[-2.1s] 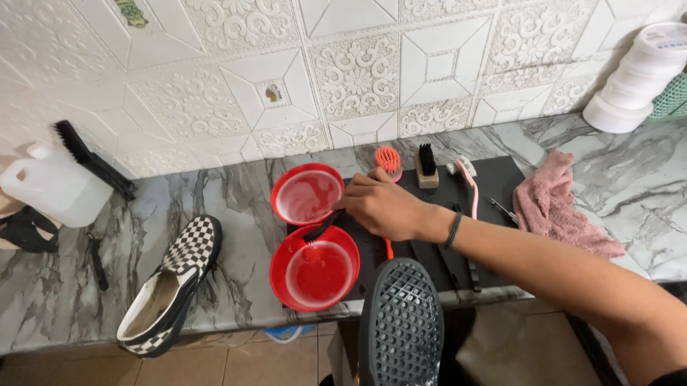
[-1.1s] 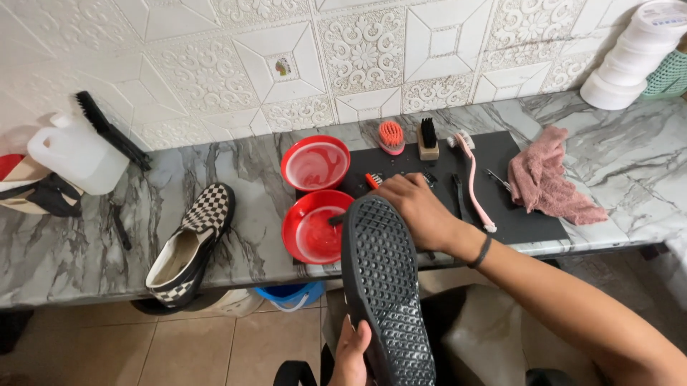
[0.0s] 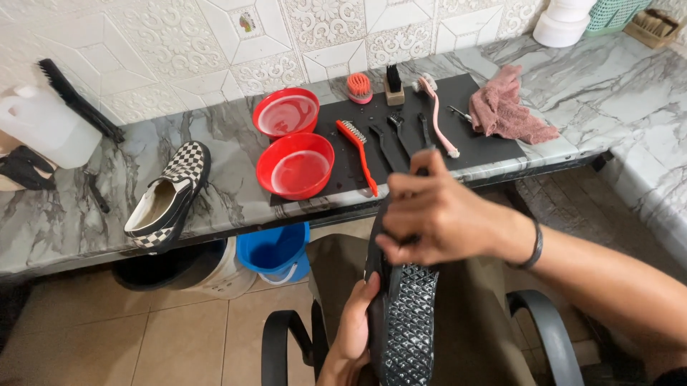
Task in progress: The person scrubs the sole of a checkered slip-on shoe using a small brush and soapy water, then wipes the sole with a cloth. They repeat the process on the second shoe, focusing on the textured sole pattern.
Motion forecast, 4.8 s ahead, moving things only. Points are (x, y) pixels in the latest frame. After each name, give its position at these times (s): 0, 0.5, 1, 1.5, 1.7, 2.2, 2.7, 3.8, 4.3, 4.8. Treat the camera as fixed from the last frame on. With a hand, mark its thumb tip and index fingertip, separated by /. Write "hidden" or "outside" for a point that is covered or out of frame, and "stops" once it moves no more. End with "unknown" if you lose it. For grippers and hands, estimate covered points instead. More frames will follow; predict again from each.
checkered slip-on shoe with black waffle sole: (406, 297) (408, 299) (402, 290) (370, 274) (364, 271) (359, 271) (376, 277) (393, 296) (393, 290) (389, 291)
small black scrubbing brush: (408, 238) (407, 241) (398, 205) (337, 104) (316, 108) (323, 157) (428, 189) (413, 234) (414, 220) (422, 225)
left hand: (377, 273)/(404, 281) (381, 281)/(407, 288) (374, 277)/(371, 297) (342, 270)/(358, 273) (339, 267)/(347, 274) (327, 268)/(343, 260) (346, 279)/(358, 264) (367, 290)/(383, 289) (366, 281)/(381, 271) (360, 282)/(372, 267)
right hand: (377, 231)/(412, 231) (394, 202)/(429, 209) (380, 186)/(418, 191) (342, 92)/(348, 97) (340, 105)/(328, 100) (344, 147)/(321, 139) (447, 188)/(434, 186) (403, 200)/(432, 211) (398, 208)/(427, 217) (409, 212)/(437, 223)

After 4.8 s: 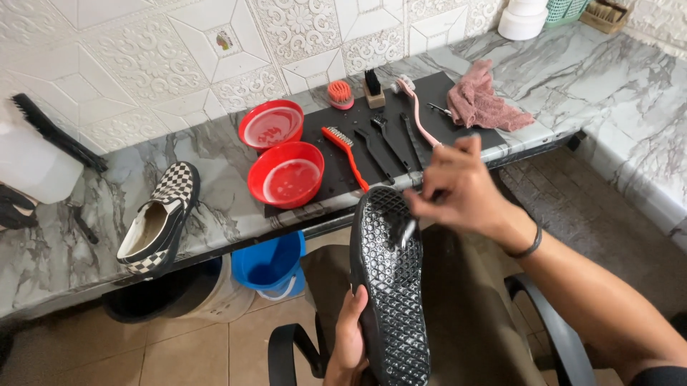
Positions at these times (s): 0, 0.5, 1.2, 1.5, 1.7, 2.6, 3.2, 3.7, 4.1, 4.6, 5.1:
checkered slip-on shoe with black waffle sole: (391, 288) (391, 289) (394, 288) (394, 289) (390, 287) (386, 289) (381, 285) (378, 285) (366, 281) (382, 268) (373, 268)
small black scrubbing brush: (416, 218) (413, 236) (406, 238) (418, 216) (414, 228) (430, 190) (416, 210) (411, 209) (405, 177) (297, 115) (295, 128)
left hand: (361, 282)/(372, 267) (363, 286)/(380, 275) (369, 285)/(378, 271) (367, 289)/(376, 269) (363, 285)/(370, 268) (352, 292)/(358, 271) (343, 291)/(348, 270) (346, 291)/(351, 267) (334, 288)/(338, 264) (362, 275)/(351, 286) (352, 273)/(347, 274)
right hand: (402, 206)/(431, 214) (398, 215)/(429, 224) (400, 204)/(425, 218) (409, 187)/(434, 201) (408, 192)/(434, 206) (414, 185)/(434, 202) (410, 191)/(436, 203) (405, 185)/(431, 199) (391, 164)/(415, 178) (326, 115)/(303, 107) (320, 124)/(301, 121)

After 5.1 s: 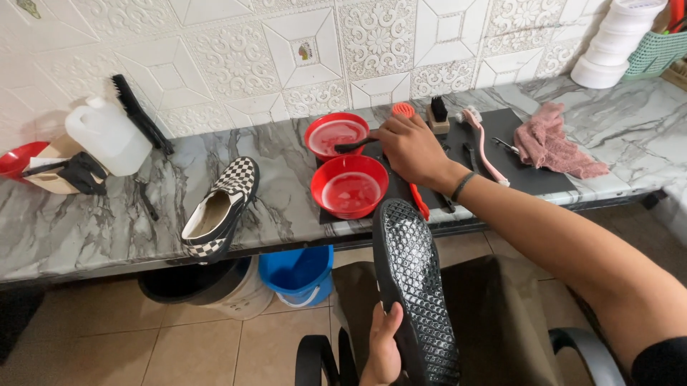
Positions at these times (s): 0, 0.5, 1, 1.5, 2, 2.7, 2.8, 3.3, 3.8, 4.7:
checkered slip-on shoe with black waffle sole: (415, 294) (432, 299) (429, 303) (430, 310) (427, 311) (433, 312) (431, 313) (430, 312) (429, 306) (439, 313)
small black scrubbing brush: (362, 143) (379, 179) (412, 168) (502, 241) (477, 284) (483, 248) (464, 293) (479, 274) (486, 269) (459, 278)
left hand: (397, 295)/(384, 295) (412, 300)/(412, 289) (405, 304)/(408, 294) (395, 305)/(403, 292) (396, 305)/(409, 297) (405, 304)/(415, 291) (404, 304)/(412, 292) (400, 302)/(411, 288) (402, 301)/(415, 284) (416, 295)/(443, 293)
right hand: (387, 142)/(369, 137) (401, 169)/(378, 164) (445, 170)/(423, 160) (491, 218)/(524, 232) (467, 258)/(496, 271) (474, 234)/(503, 252) (465, 255)/(492, 273) (475, 252)/(501, 268) (475, 263)/(501, 277) (447, 263)/(482, 277)

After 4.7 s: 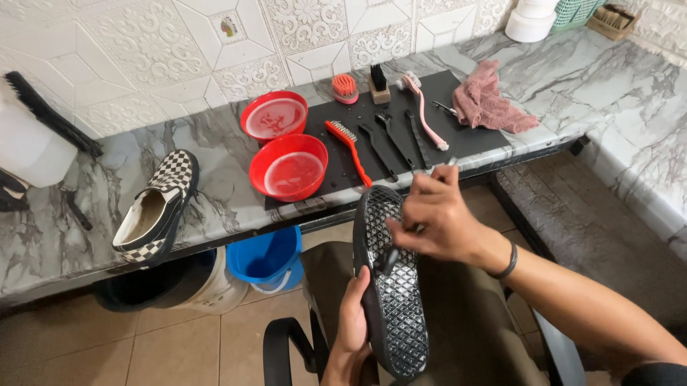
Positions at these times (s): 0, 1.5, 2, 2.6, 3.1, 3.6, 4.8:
checkered slip-on shoe with black waffle sole: (391, 282) (384, 278) (378, 283) (390, 273) (372, 268) (389, 274) (419, 293)
small black scrubbing brush: (397, 247) (429, 204) (418, 238) (319, 108) (300, 123) (318, 157) (440, 193)
left hand: (366, 269)/(394, 262) (358, 277)/(359, 262) (345, 281)/(355, 267) (373, 283)/(350, 295) (359, 281)/(344, 296) (372, 282)/(372, 270) (385, 293)/(377, 298)
right hand: (385, 234)/(418, 242) (420, 190)/(446, 207) (416, 207)/(443, 224) (341, 110)/(326, 105) (318, 117)/(304, 114) (340, 145)/(322, 145) (426, 178)/(451, 190)

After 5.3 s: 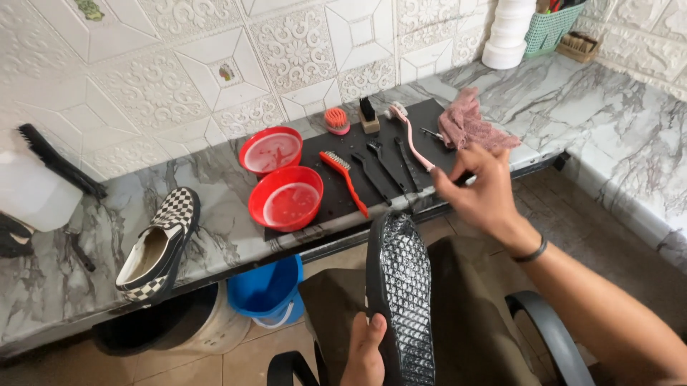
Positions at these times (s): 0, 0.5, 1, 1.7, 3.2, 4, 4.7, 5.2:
checkered slip-on shoe with black waffle sole: (400, 306) (398, 305) (377, 295) (384, 296) (387, 302) (392, 302) (385, 299) (393, 297)
small black scrubbing brush: (442, 190) (409, 201) (395, 176) (308, 179) (407, 202) (401, 196) (386, 222) (320, 169)
left hand: (373, 316)/(359, 319) (374, 327)/(368, 319) (354, 314)/(348, 301) (356, 313)/(357, 295) (355, 312)/(354, 306) (368, 305)/(362, 295) (359, 302)/(361, 288) (378, 311)/(380, 316)
right hand: (430, 172)/(452, 187) (400, 181)/(423, 195) (388, 159)/(407, 168) (337, 173)/(313, 171) (402, 185)/(426, 200) (392, 185)/(416, 199) (379, 198)/(403, 212) (348, 168)/(332, 166)

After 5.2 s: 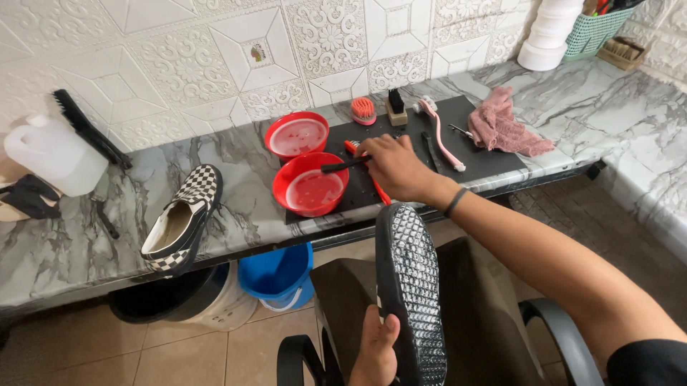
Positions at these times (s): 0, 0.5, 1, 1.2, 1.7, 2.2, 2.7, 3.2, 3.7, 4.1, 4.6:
checkered slip-on shoe with black waffle sole: (411, 297) (397, 295) (408, 306) (403, 308) (399, 305) (400, 306) (399, 301) (407, 305) (413, 311) stops
small black scrubbing brush: (350, 163) (370, 174) (469, 209) (452, 216) (439, 249) (444, 248) (450, 226) (426, 268) (411, 276) (410, 284) (412, 274)
left hand: (395, 310)/(395, 315) (369, 303)/(367, 291) (371, 303)/(371, 297) (368, 302)/(370, 297) (363, 296)/(371, 291) (363, 297)/(372, 289) (363, 294)/(380, 283) (374, 289)/(393, 277) (381, 288)/(401, 276) stops
right hand: (378, 163)/(362, 161) (396, 172)/(380, 168) (461, 192)/(487, 206) (444, 204)/(466, 217) (436, 218)/(460, 231) (439, 218)/(465, 228) (441, 214)/(468, 225) (416, 242)/(446, 250) (407, 232)/(437, 244) (400, 247)/(435, 251) (407, 231)/(438, 238)

